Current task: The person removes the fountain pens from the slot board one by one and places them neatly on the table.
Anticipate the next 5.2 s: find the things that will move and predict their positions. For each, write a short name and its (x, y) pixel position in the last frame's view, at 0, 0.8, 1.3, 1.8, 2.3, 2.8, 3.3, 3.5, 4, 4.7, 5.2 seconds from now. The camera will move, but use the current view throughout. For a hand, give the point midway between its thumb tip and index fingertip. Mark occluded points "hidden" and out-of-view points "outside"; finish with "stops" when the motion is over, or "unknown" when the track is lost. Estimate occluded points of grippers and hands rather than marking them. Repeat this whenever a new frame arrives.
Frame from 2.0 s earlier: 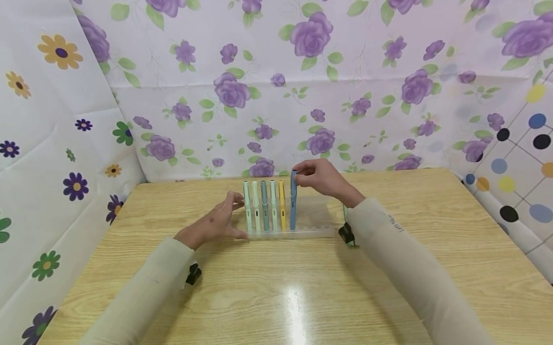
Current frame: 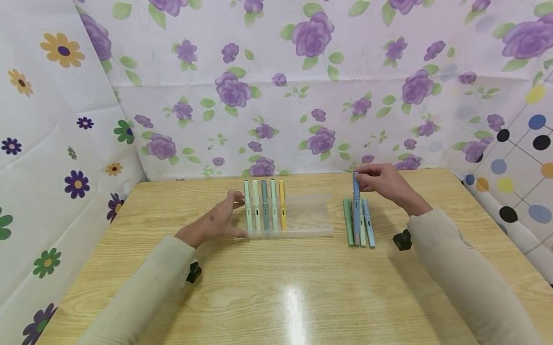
blue fountain pen: (356, 203) (371, 213) (376, 216) (375, 219) stops
right hand: (350, 174) (364, 181) (369, 188) (368, 192) (367, 197) (366, 201) (366, 194) (363, 188) (341, 180) (318, 175) (301, 177)

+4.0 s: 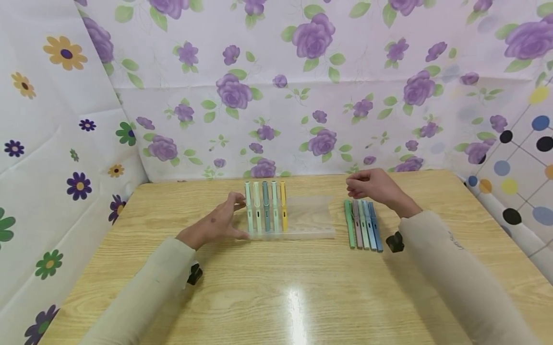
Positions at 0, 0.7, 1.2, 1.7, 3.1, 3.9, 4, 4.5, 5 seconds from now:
yellow fountain pen: (284, 207) (284, 207) (284, 207) (284, 207) (295, 202) (328, 201) (333, 202) (357, 204) (376, 211)
right hand: (342, 182) (319, 176) (302, 178) (288, 183) (291, 177) (323, 175) (328, 175) (351, 177) (369, 185)

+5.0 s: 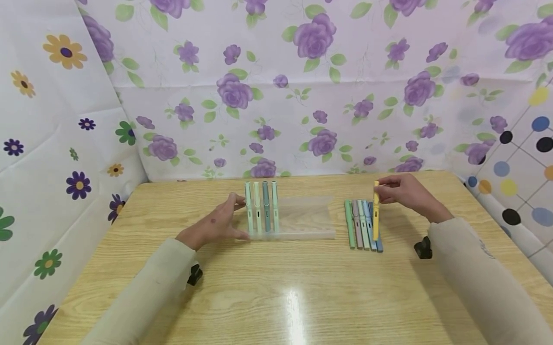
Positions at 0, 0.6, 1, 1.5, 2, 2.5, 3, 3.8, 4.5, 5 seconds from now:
yellow fountain pen: (376, 211) (383, 222) (382, 224) (383, 226) (383, 227) (383, 226) (383, 227) (380, 223) stops
right hand: (369, 185) (374, 195) (374, 199) (372, 205) (372, 206) (372, 209) (374, 212) (364, 189) (332, 179) (309, 181)

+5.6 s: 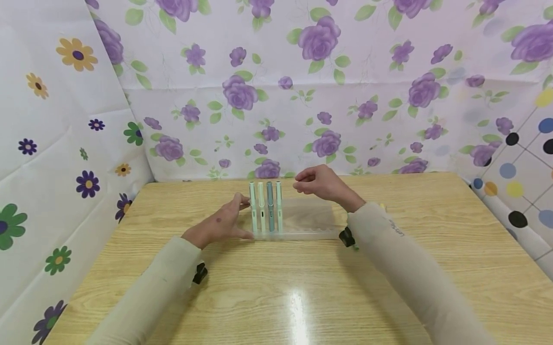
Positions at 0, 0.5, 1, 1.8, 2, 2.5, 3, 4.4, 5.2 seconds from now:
mint green fountain pen: (279, 207) (279, 207) (279, 206) (310, 205) (319, 207) (349, 209) (383, 216) (393, 227) (391, 228)
right hand: (291, 183) (279, 182) (274, 184) (306, 177) (316, 178) (346, 180) (376, 187) (385, 205) (386, 211)

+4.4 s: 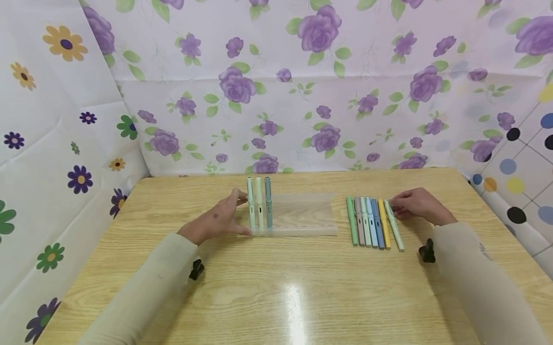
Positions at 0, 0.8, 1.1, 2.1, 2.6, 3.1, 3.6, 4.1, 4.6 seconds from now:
right hand: (384, 201) (385, 207) (382, 199) (326, 178) (302, 176) (285, 178) (273, 181) (267, 181) (263, 185)

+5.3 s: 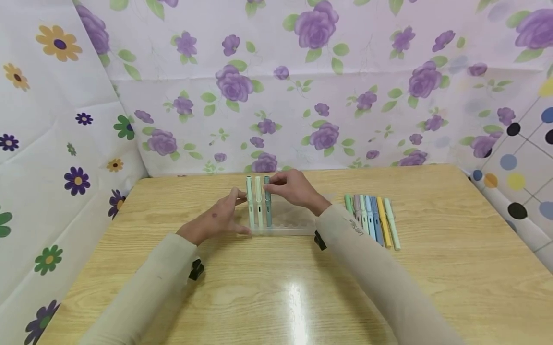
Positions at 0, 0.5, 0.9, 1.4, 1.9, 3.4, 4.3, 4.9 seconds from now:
dark teal fountain pen: (268, 201) (269, 201) (272, 197) (295, 196) (323, 200) (403, 216) (399, 224) (398, 225)
right hand: (262, 186) (264, 186) (270, 178) (291, 177) (319, 176) (393, 192) (390, 206) (391, 208)

